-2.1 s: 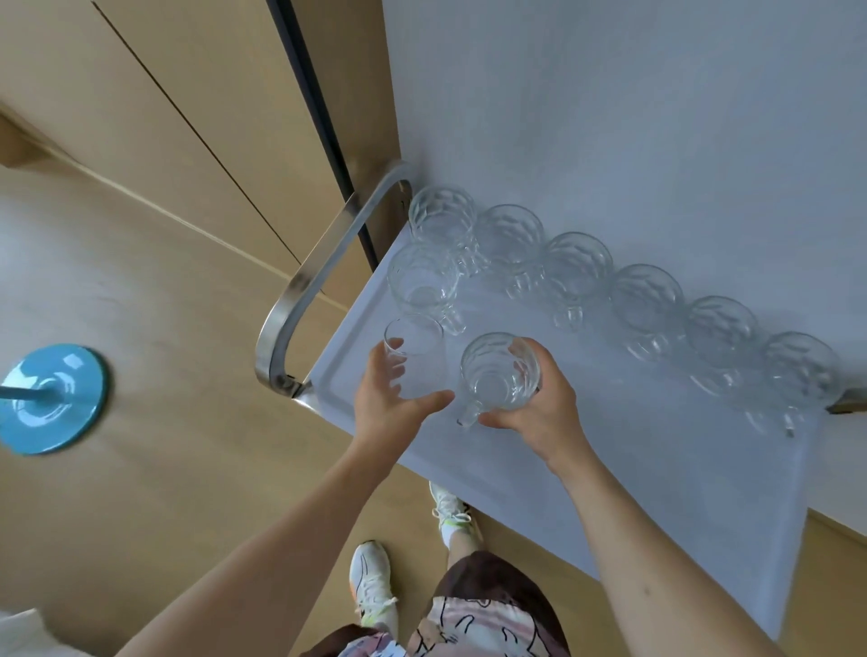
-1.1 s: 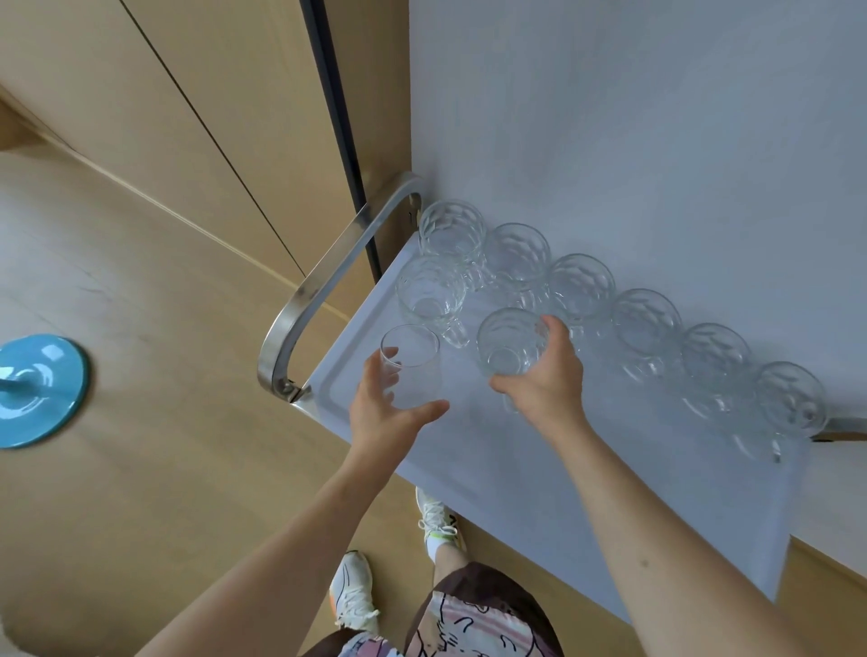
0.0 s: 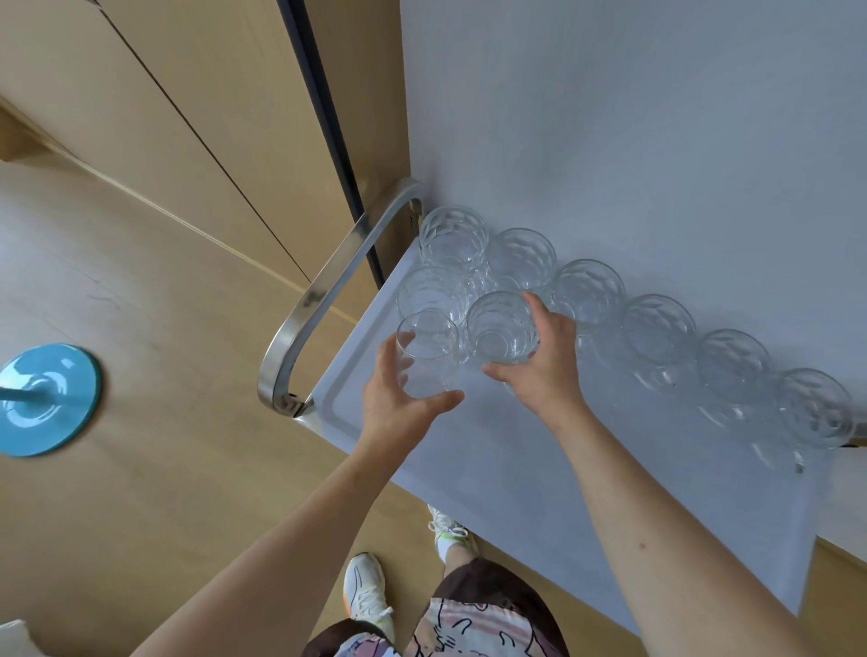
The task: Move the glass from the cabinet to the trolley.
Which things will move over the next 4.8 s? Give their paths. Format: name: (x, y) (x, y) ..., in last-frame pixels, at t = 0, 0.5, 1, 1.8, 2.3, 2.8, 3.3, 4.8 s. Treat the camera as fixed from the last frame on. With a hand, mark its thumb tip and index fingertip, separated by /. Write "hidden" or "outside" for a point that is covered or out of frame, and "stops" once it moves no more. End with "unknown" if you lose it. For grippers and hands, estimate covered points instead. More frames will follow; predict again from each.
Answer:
smooth clear glass tumbler: (428, 352) (419, 359) (357, 416) outside outside outside (492, 615) (603, 548)
left hand: (464, 391)/(417, 335) (449, 406)/(407, 342) (374, 489)/(350, 392) outside/(409, 635) outside outside/(460, 656) (455, 580)/(461, 531) (575, 485)/(584, 455)
right hand: (480, 365)/(523, 292) (488, 376)/(540, 310) (355, 465)/(434, 400) outside outside outside/(499, 643) (471, 619)/(519, 587) (591, 539)/(641, 539)

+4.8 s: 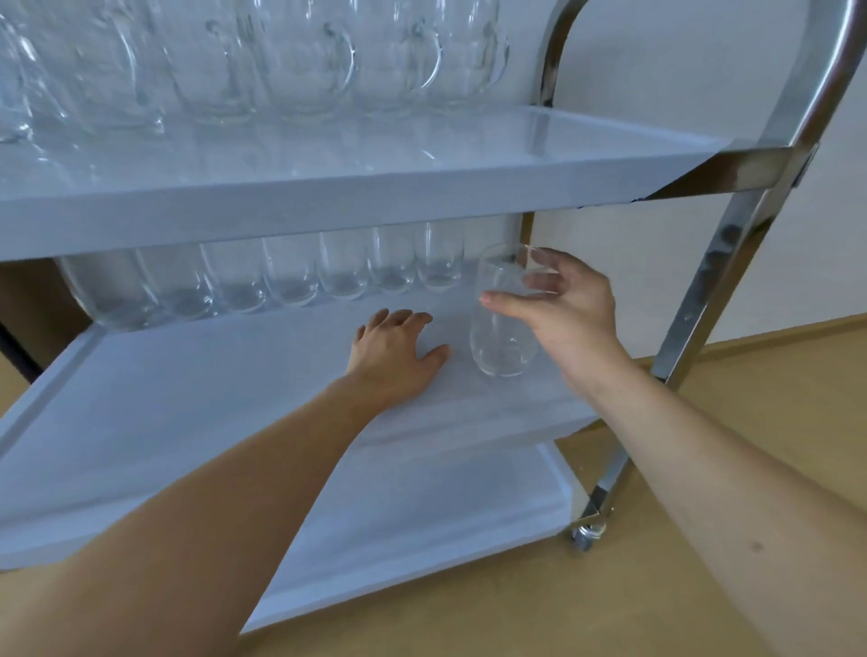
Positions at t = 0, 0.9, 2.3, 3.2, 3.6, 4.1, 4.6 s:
smooth clear glass tumbler: (508, 312) (496, 231) hidden hidden hidden hidden hidden
left hand: (444, 346)/(425, 317) (468, 329)/(454, 323) (476, 376)/(452, 340) unknown
right hand: (475, 294)/(521, 254) (475, 215)/(513, 198) (500, 391)/(544, 333) unknown

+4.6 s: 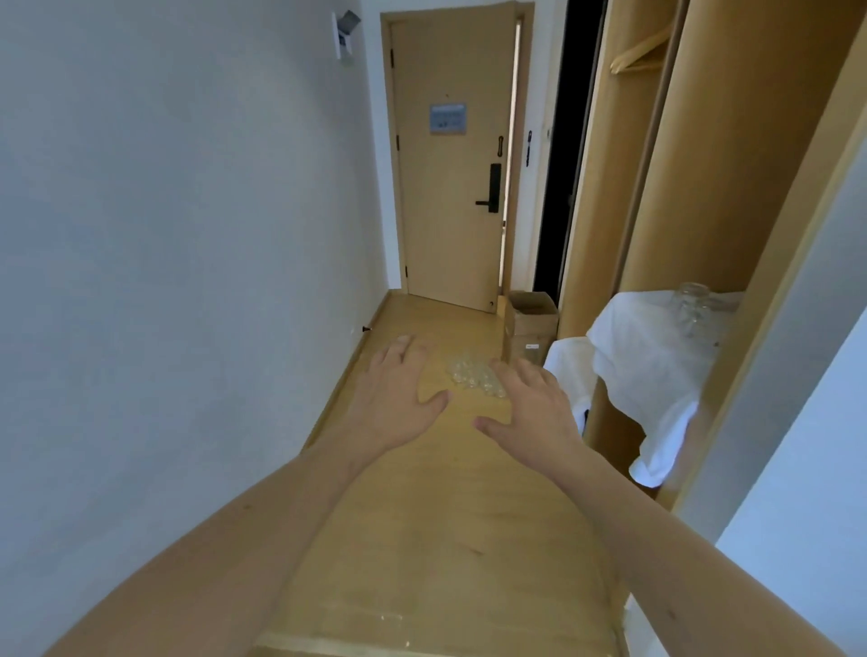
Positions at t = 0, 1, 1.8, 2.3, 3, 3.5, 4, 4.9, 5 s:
dimpled glass mug: hidden (688, 306) (688, 306) (688, 306) (688, 306) (687, 309) (690, 312) (706, 223) (705, 218)
dimpled glass mug with red sticker: hidden (711, 322) (711, 322) (711, 322) (711, 322) (704, 326) (704, 329) (741, 233) (739, 228)
left hand: (448, 390)/(430, 337) (518, 294)/(525, 263) (614, 271)/(628, 247) (629, 267)/(651, 246) (661, 286)/(691, 268) (678, 310)/(717, 300) (681, 316)/(717, 306) (711, 218)/(712, 214) (706, 207)/(711, 212)
right hand: (472, 416)/(492, 358) (527, 310)/(554, 281) (611, 293)/(644, 273) (621, 285)/(657, 272) (658, 297)/(698, 284) (692, 318)/(714, 307) (688, 322)/(713, 312) (723, 207)/(759, 219) (723, 200)/(749, 222)

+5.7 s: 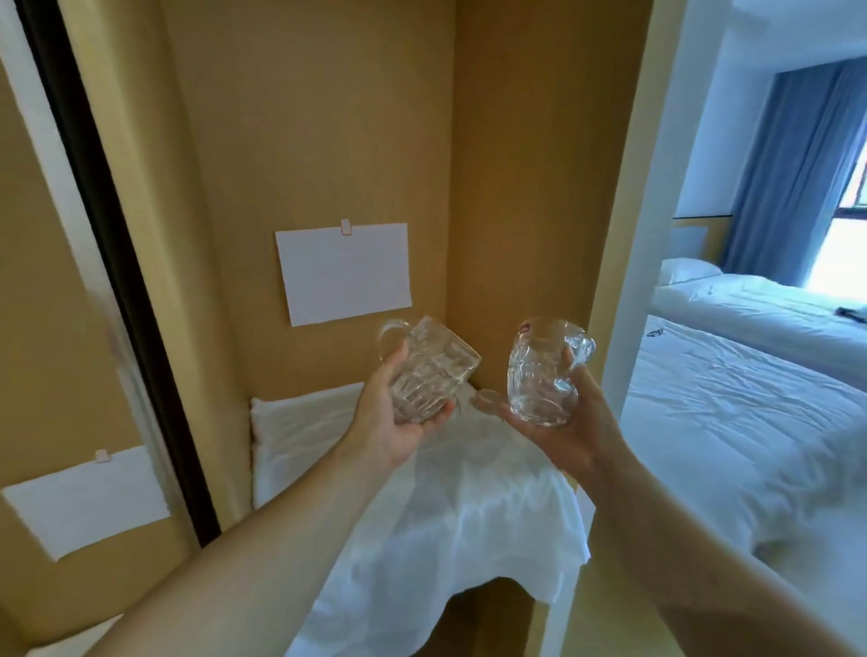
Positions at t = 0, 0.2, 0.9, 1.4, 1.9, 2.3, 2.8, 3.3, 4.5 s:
dimpled glass mug: (431, 370) (488, 377) (804, 402) outside outside outside outside outside outside
dimpled glass mug with red sticker: (545, 373) (597, 385) outside outside outside outside outside outside outside
left hand: (417, 345)/(429, 361) (474, 351)/(481, 364) (778, 371)/(792, 396) outside outside outside outside outside outside
right hand: (555, 356)/(523, 354) (614, 385)/(574, 364) outside outside outside outside outside outside outside

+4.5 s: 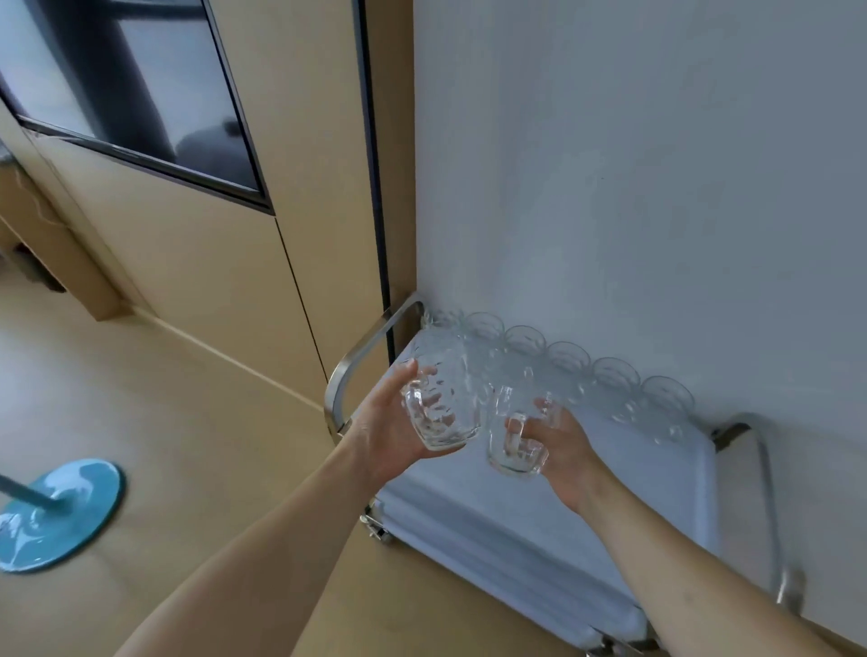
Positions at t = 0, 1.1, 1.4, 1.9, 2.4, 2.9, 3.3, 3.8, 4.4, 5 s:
dimpled glass mug: (444, 398) (468, 414) (471, 417) (470, 420) (470, 418) (470, 419) (470, 419) (466, 416) (529, 425) (569, 398)
dimpled glass mug with red sticker: (520, 429) (527, 414) (528, 421) (532, 421) (518, 398) (515, 387) (519, 380) stops
left hand: (425, 365)/(453, 375) (482, 434)/(457, 391) (483, 442)/(463, 391) (477, 448)/(460, 395) (479, 445)/(462, 394) (478, 447)/(461, 394) (481, 447)/(460, 395) (447, 439)/(441, 394) (479, 422)/(470, 388) (510, 427)/(515, 406)
right hand: (504, 426)/(519, 404) (515, 442)/(534, 400) (518, 451)/(536, 403) (504, 439)/(555, 404) (512, 423)/(532, 375) (507, 411)/(528, 367) (507, 403)/(535, 359) (454, 436)/(473, 386) (513, 455)/(538, 401) (548, 421)/(575, 379)

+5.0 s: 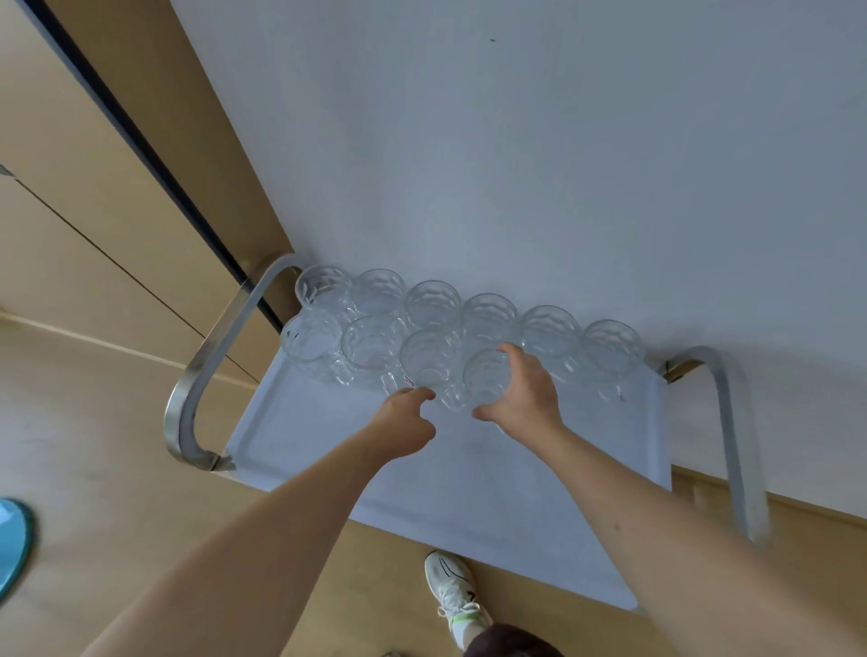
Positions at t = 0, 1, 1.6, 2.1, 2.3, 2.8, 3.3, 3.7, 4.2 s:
dimpled glass mug: (492, 382) (496, 389) (464, 508) hidden hidden hidden hidden hidden hidden
left hand: (424, 428)/(430, 391) (442, 402)/(443, 367) (690, 435)/(683, 331) unknown
right hand: (469, 413)/(499, 347) (498, 412)/(535, 346) (767, 536)/outside unknown

